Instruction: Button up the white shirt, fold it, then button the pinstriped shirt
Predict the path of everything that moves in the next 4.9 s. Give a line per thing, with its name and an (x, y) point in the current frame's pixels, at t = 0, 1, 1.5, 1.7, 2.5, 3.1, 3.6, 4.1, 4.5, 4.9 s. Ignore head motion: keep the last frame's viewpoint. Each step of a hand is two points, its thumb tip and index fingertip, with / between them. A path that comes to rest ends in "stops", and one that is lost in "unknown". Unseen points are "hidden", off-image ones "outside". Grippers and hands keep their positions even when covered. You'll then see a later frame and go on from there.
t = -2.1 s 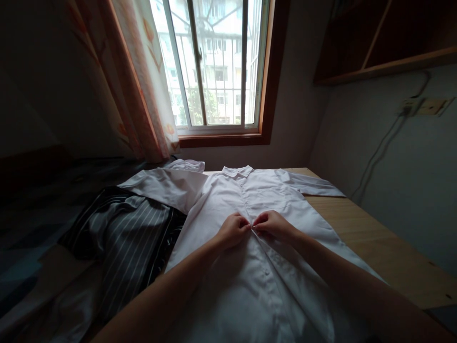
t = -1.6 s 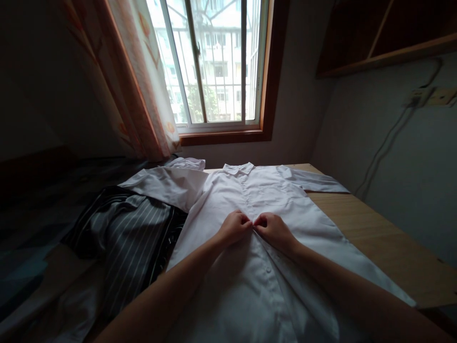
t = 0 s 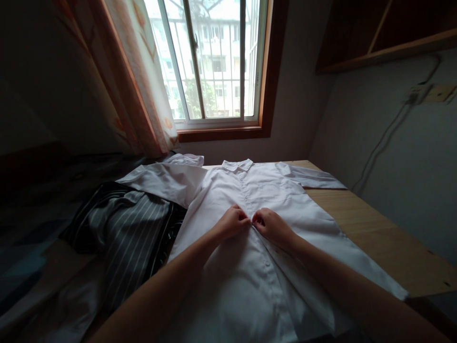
right hand: (256, 221)/(253, 224) (257, 223)/(255, 226) (262, 227)/(260, 235) (261, 224)/(256, 227) (252, 221)/(254, 222) stops

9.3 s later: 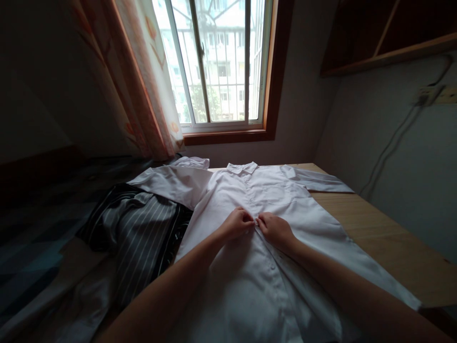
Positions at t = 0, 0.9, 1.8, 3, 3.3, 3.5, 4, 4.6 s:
white button-up shirt: (256, 223) (258, 221) (255, 213) (254, 212) (253, 212) (253, 211) (255, 211) (257, 214)
left hand: (255, 223)/(252, 224) (255, 218)/(258, 208) (255, 201)/(250, 192) (249, 204)/(243, 197) (249, 203)/(242, 195) (252, 203)/(242, 194) (252, 204)/(242, 194) (249, 213)/(250, 208)
right hand: (259, 219)/(259, 225) (265, 209)/(266, 200) (261, 203)/(262, 194) (262, 219)/(261, 211) (258, 212)/(254, 204) (256, 214)/(253, 204) (264, 228)/(257, 218) (272, 232)/(270, 238)

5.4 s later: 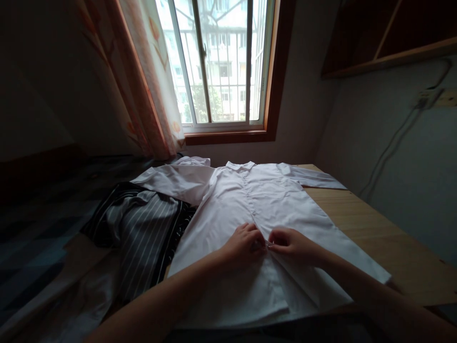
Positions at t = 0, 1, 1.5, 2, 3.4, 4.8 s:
left hand: (264, 253)/(263, 247) (263, 249)/(262, 251) (267, 247)/(261, 249) (265, 245)/(261, 248) (262, 248)/(259, 253) (259, 244)/(256, 252)
right hand: (270, 248)/(272, 249) (268, 245)/(269, 249) (268, 238)/(270, 243) (266, 242)/(269, 247) (263, 248)/(265, 248) (264, 248)/(266, 251)

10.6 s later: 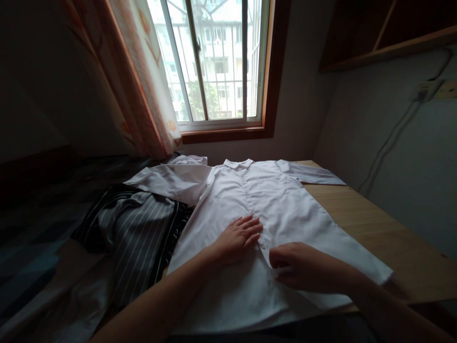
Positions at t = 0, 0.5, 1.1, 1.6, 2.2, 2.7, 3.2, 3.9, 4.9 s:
white button-up shirt: (253, 212) (253, 212) (254, 212) (254, 212) (254, 212) (254, 212) (255, 213) (262, 224) (265, 239)
left hand: (259, 238)/(265, 228) (263, 246)/(264, 226) (262, 247)/(262, 225) (249, 269)/(269, 254) (263, 284)/(282, 271) (265, 316)/(295, 315) (271, 258)/(283, 241) (266, 228)/(260, 210) (280, 266)/(270, 235)
right hand: (283, 276)/(278, 276) (264, 248)/(266, 255) (260, 235)/(259, 218) (276, 230)/(270, 218) (278, 227)/(272, 216) (274, 233)/(267, 221) (284, 212)/(283, 203) (262, 214)/(261, 202) (256, 196)/(253, 191)

